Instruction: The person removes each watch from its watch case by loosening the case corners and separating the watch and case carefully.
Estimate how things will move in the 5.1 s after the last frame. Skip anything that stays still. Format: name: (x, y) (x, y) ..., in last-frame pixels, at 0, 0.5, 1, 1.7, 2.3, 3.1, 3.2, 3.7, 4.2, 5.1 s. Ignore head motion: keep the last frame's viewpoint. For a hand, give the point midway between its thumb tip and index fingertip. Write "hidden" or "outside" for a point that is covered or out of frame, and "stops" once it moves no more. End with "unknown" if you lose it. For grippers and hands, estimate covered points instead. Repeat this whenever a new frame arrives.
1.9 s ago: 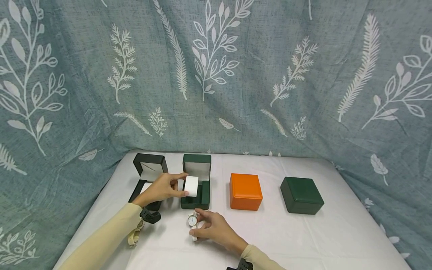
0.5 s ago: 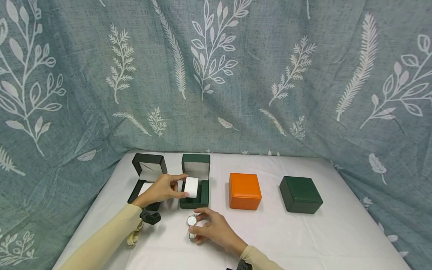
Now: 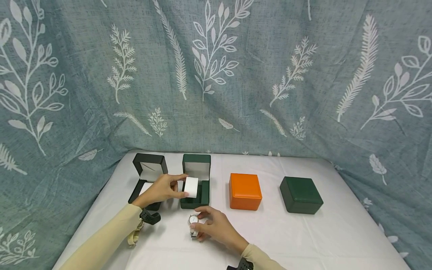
right hand: (198, 214) (206, 203) (208, 194) (208, 189) stops

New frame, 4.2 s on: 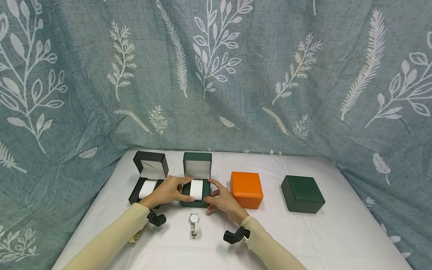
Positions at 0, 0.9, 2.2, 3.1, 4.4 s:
left hand: (200, 186) (199, 186) (211, 184) (233, 188) (242, 187)
right hand: (211, 187) (211, 188) (222, 182) (248, 184) (258, 186)

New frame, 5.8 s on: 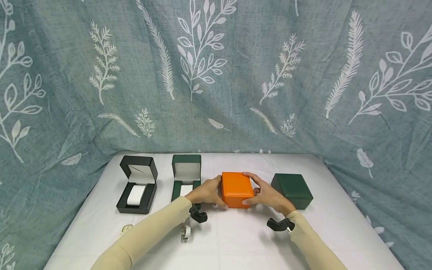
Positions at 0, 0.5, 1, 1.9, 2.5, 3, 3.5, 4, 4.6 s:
right hand: (247, 185) (247, 183) (248, 179) (248, 172) (249, 169) (250, 165) (250, 162) stops

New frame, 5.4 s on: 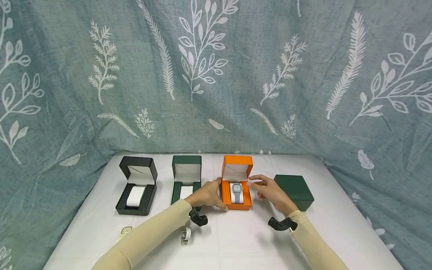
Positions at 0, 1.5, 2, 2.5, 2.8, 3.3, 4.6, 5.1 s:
right hand: (252, 179) (249, 190) stops

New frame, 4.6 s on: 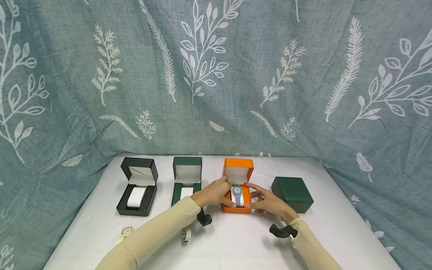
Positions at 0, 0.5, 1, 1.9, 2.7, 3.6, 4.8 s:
left hand: (238, 198) (239, 196) (239, 196) (239, 196) (240, 194) (240, 190) (241, 189)

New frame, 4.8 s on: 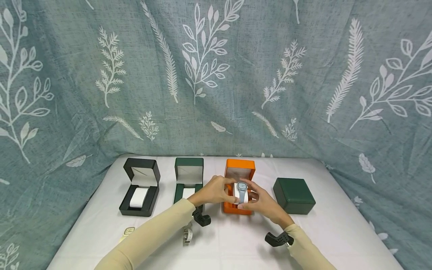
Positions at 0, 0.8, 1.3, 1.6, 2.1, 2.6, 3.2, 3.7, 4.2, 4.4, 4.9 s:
blue-gray square watch: (242, 190) (243, 189) (243, 190) (243, 190) (246, 191) (245, 191) (249, 193) (250, 194) (251, 198) (251, 200) (249, 205)
right hand: (244, 190) (244, 189) (243, 191) (244, 191) (246, 191) (246, 192) (249, 193) (251, 193) (252, 197) (252, 199) (250, 204)

